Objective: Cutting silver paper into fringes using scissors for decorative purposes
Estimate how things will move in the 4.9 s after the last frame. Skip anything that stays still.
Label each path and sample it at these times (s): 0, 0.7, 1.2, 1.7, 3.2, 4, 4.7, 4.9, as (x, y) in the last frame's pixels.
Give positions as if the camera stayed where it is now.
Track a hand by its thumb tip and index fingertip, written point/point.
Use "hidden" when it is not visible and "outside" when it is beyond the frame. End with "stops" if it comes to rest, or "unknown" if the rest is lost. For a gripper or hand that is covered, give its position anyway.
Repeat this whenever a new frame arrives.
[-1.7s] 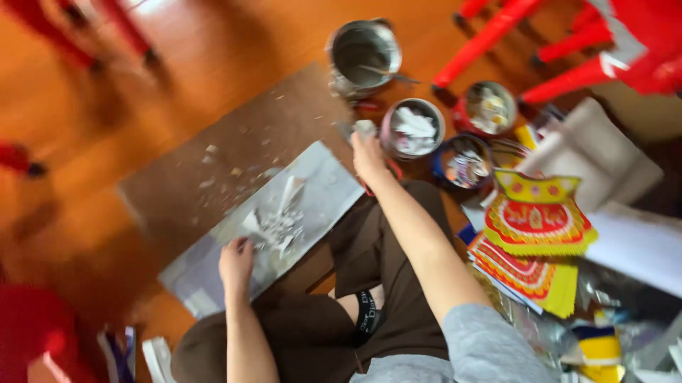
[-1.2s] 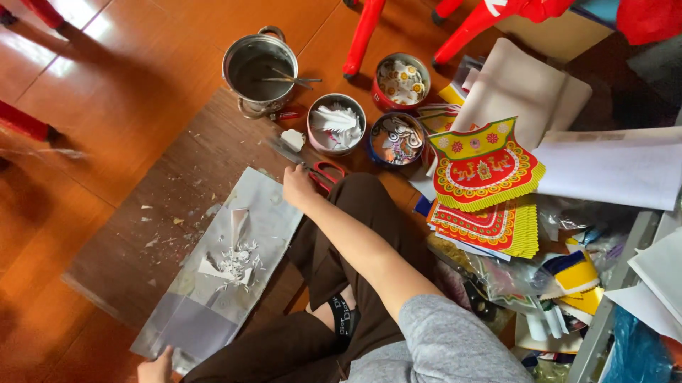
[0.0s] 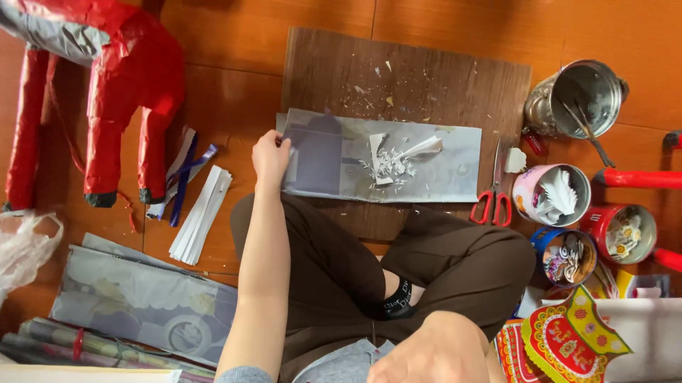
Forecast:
silver paper sheet with white scraps: (382, 160) (376, 151) (380, 153) (381, 152) (389, 157) (390, 142) (399, 82) (392, 74)
folded silver paper sheet: hidden hidden hidden hidden hidden (338, 181) (363, 167) (368, 160)
left hand: (287, 141)/(283, 140) (290, 126)/(290, 126) (301, 137)/(301, 136) (301, 126)/(286, 121) (322, 141)/(314, 135) (298, 136)/(300, 136) (268, 118)/(283, 135) (278, 122)/(288, 137)
right hand: (422, 341)/(403, 341) (301, 195)/(304, 190) (301, 167)/(306, 175) (307, 167)/(315, 173) (312, 157)/(305, 156) (387, 171)/(384, 168) (398, 112)/(394, 112) (399, 104)/(396, 106)

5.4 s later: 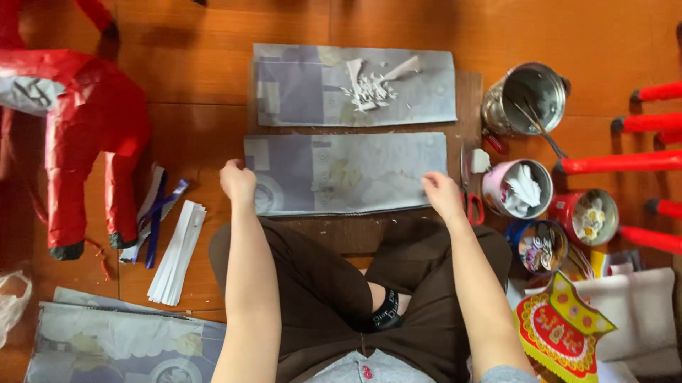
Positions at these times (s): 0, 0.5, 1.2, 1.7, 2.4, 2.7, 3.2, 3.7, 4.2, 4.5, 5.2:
folded silver paper sheet: (345, 173) (351, 171) (352, 169) (350, 168) (348, 172) (351, 171) (354, 169) (359, 171) (350, 176) (356, 169) (366, 182)
left hand: (244, 170)/(239, 163) (251, 174)/(247, 171) (253, 175)/(248, 173) (252, 175)/(247, 172) (253, 176)/(246, 171) (254, 175)/(248, 166) (253, 173)/(251, 162) (278, 156)/(273, 139) (345, 140)/(346, 132) (354, 142)/(351, 127) (373, 170)/(371, 171)
right hand: (421, 180)/(424, 176) (390, 202)/(390, 199) (373, 211)/(375, 211) (375, 209)/(379, 210) (374, 209)/(378, 213) (376, 209)/(379, 213) (377, 208)/(380, 212) (371, 211)/(378, 213) (378, 227)/(375, 223) (368, 235)/(377, 212) (384, 217)/(392, 227)

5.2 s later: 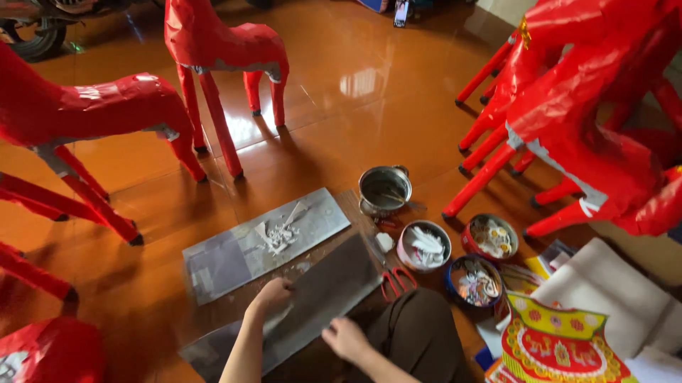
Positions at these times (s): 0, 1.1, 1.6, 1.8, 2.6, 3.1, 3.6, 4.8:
folded silver paper sheet: (293, 309) (306, 330) (289, 292) (285, 286) (289, 311) (287, 318) stops
left hand: (292, 296)/(294, 297) (256, 326)/(260, 324) (280, 350)/(274, 366) (265, 336)/(263, 348) (281, 348)/(278, 363) (286, 368)/(278, 372) (288, 368)/(281, 374) (313, 369)/(292, 351)
right hand: (323, 331)/(335, 336) (342, 276)/(342, 277) (334, 312)/(334, 309) (317, 295)/(317, 291) (328, 325)/(336, 322) (326, 321)/(314, 306) (324, 321)/(317, 311) (329, 314)/(322, 309)

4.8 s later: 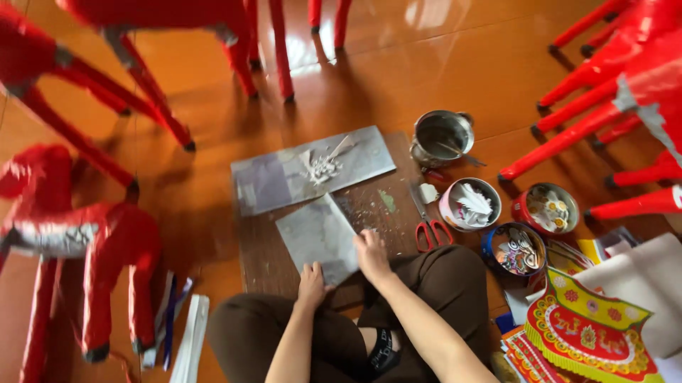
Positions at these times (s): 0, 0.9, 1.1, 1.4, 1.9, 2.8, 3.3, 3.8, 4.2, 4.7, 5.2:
folded silver paper sheet: (320, 238) (325, 241) (324, 242) (326, 241) (328, 239) (304, 237) (336, 264) (325, 233) (328, 242) stops
left hand: (336, 289)/(320, 270) (310, 288)/(320, 269) (309, 288)/(320, 269) (309, 284)/(321, 268) (316, 289)/(323, 267) (334, 272)/(342, 248) (301, 278)/(309, 274) (327, 266)/(329, 267) (330, 271)/(329, 273) (317, 293)/(303, 268) (322, 286)/(326, 286)
right hand: (360, 246)/(355, 240) (374, 281)/(365, 270) (373, 279)/(367, 268) (377, 265)/(380, 266) (366, 249)/(374, 249) (350, 263)/(345, 265) (369, 261)/(364, 262) (381, 251)/(377, 239) (348, 279)/(334, 272) (344, 279)/(339, 275) (346, 274)/(340, 273)

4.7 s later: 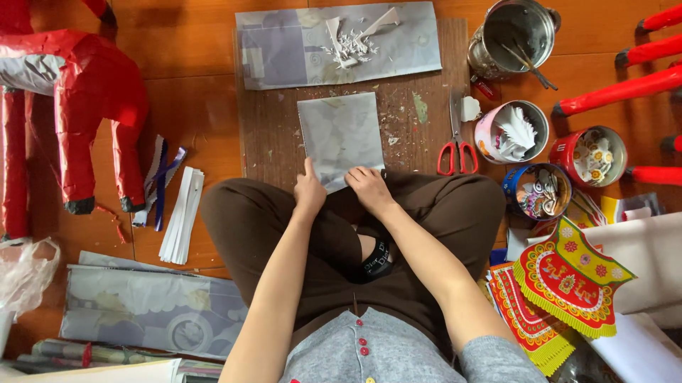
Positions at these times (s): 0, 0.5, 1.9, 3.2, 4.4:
folded silver paper sheet: (341, 138) (340, 133) (349, 121) (353, 125) (353, 128)
left hand: (317, 188)/(306, 160) (325, 183)/(329, 184) (317, 169)/(326, 153) (325, 171)/(327, 177) (328, 163)/(319, 161)
right hand: (349, 181)/(345, 176) (353, 176)/(346, 173) (395, 151)/(392, 144) (383, 168)/(379, 164) (380, 161)/(385, 157)

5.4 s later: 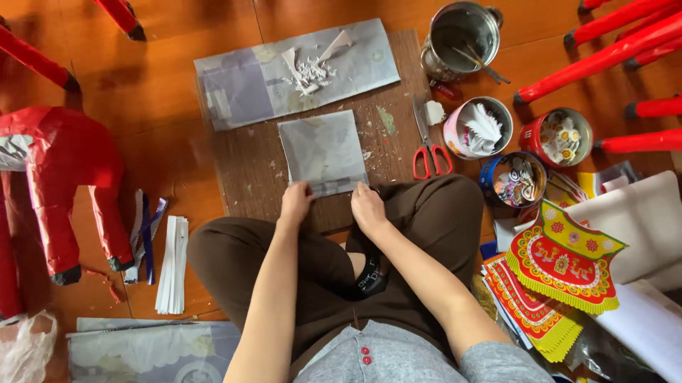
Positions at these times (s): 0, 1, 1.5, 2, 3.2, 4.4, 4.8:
red-handled scissors: (428, 147) (428, 147) (424, 138) (376, 173) (326, 227) (330, 197) (327, 198)
folded silver paper sheet: (323, 153) (322, 169) (326, 169) (315, 161) (322, 167) (348, 178) (351, 183)
left hand: (315, 198)/(308, 194) (309, 191)/(303, 192) (311, 190)/(311, 190) (297, 177)/(292, 180) (292, 176)/(292, 188) (319, 184)/(318, 196) (274, 191)/(275, 179)
right hand: (356, 192)/(357, 186) (387, 163)/(386, 166) (420, 158)/(429, 135) (366, 192)/(364, 177) (316, 228)/(320, 243) (318, 189)/(325, 205) (299, 224)/(309, 200)

